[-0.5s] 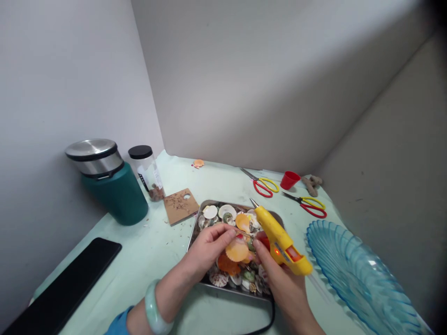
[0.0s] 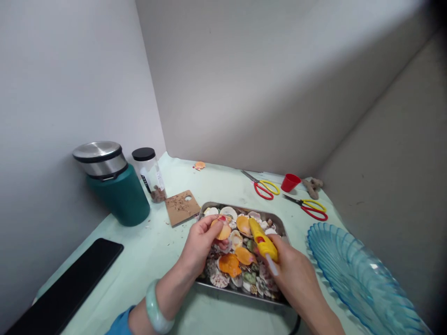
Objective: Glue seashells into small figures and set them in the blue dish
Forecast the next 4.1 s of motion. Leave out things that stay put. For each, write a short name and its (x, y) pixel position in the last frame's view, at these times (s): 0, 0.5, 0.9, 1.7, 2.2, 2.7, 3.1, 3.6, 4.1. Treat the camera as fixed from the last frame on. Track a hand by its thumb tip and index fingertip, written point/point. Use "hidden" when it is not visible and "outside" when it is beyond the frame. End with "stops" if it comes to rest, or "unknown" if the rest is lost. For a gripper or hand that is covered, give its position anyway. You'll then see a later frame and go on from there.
yellow hot glue gun: (263, 241) (244, 240) stops
orange scallop shell figure: (221, 229) (227, 236) (232, 236) (232, 244) (234, 248) (237, 250) (240, 247) (238, 254) (237, 250)
left hand: (227, 221)/(227, 222) (233, 231)/(231, 231) (239, 239)/(237, 229) (241, 246)/(241, 242) (240, 243)/(240, 243) (243, 246)/(243, 241) (245, 254)/(248, 241) (242, 243)/(243, 237) (238, 234)/(241, 240)
right hand: (266, 251)/(264, 245) (254, 248)/(254, 238) (250, 245)/(247, 247) (249, 253)/(246, 254) (250, 254)/(247, 256) (253, 253)/(248, 249) (257, 252)/(253, 248) (255, 255)/(253, 249) (258, 254)/(252, 251)

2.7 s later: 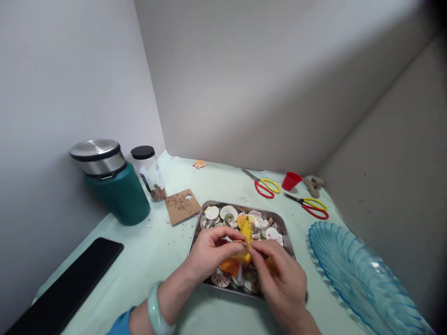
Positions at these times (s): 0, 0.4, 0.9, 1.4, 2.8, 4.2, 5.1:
orange scallop shell figure: (238, 249) (242, 247) (239, 254) (238, 250) (246, 258) (242, 233) (242, 251)
left hand: (245, 246)/(244, 241) (247, 254)/(250, 240) (243, 242)/(245, 236) (239, 234)/(242, 240) (241, 242)/(246, 238) (239, 238)/(235, 250) (243, 241)/(245, 241)
right hand: (255, 252)/(249, 249) (258, 252)/(255, 248) (257, 254)/(255, 248) (259, 254)/(254, 251) (259, 250)/(254, 240) (250, 256)/(250, 237) (254, 253)/(250, 246)

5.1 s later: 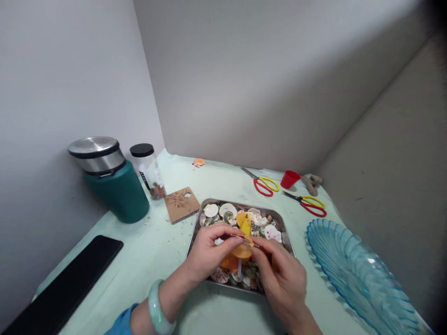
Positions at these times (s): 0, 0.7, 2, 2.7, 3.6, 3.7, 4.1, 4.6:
yellow hot glue gun: (246, 230) (246, 230) (289, 241) (263, 250) (257, 253) (257, 253) (256, 256) (254, 257)
orange scallop shell figure: (242, 248) (239, 251) (219, 224) stops
left hand: (242, 238)/(245, 238) (242, 242)/(245, 242) (229, 220)/(227, 218) (230, 224)/(225, 218) (225, 221)/(224, 220) stops
right hand: (254, 249)/(249, 243) (254, 253)/(253, 263) (273, 256)/(265, 237) (251, 264)/(246, 255) (251, 257)/(245, 245) (252, 256)/(246, 245) (252, 261)/(248, 248) (254, 260)/(248, 249)

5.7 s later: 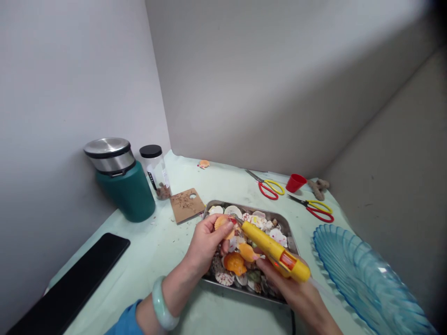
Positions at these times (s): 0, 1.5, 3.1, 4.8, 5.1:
left hand: (233, 223)/(233, 225) (235, 224)/(232, 230) (229, 218)/(224, 221) (234, 223)/(228, 227) (238, 227)/(230, 232)

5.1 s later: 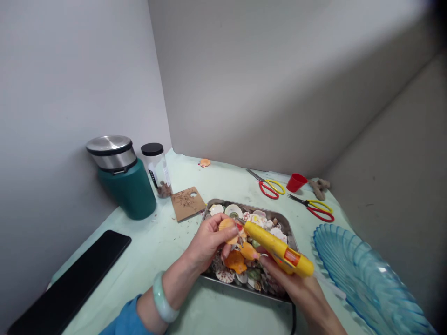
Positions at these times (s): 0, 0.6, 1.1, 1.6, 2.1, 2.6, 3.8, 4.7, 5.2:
yellow hot glue gun: (279, 249) (274, 251) (264, 246) (255, 239) stops
orange scallop shell figure: (229, 230) (225, 225) (222, 222) (230, 230) (232, 233) (234, 236) (238, 242) (244, 245) (242, 246)
left hand: (239, 225)/(231, 230) (236, 222)/(229, 227) (231, 218)/(226, 221) (241, 228)/(234, 227) (243, 229)/(235, 227) (245, 233)/(238, 230) (241, 231)/(242, 231) (243, 243)/(243, 242) (243, 237)/(243, 235)
right hand: (261, 257)/(255, 248) (262, 256)/(254, 251) (275, 260)/(266, 241) (260, 252)/(258, 242) (251, 244)/(246, 250) (253, 244)/(250, 255) (255, 245)/(253, 256) (258, 251)/(254, 257) (257, 251)/(255, 259)

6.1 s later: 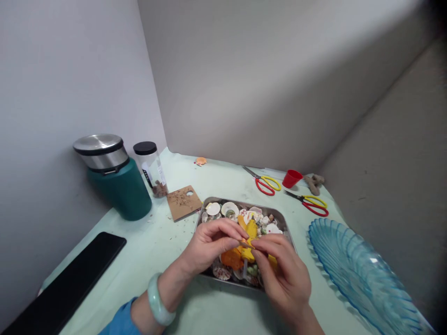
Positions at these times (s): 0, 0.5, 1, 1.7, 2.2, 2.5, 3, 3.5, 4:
orange scallop shell figure: (242, 244) (240, 246) (243, 242) (234, 250) (236, 248) (245, 240) (244, 225) (243, 224) (243, 229)
left hand: (241, 242)/(242, 244) (240, 242)/(240, 242) (245, 238)/(245, 229) (242, 231)/(236, 237) (239, 224)/(242, 233) (233, 224)/(246, 231) (243, 232)/(238, 240) (243, 232)/(236, 244) (243, 231)/(240, 244)
right hand: (259, 253)/(253, 247) (256, 254)/(250, 251) (261, 241)/(259, 236) (250, 246)/(247, 242) (253, 245)/(248, 241) (258, 242)/(253, 243) (251, 245)/(248, 247) (244, 248)/(246, 246) (254, 242)/(251, 248)

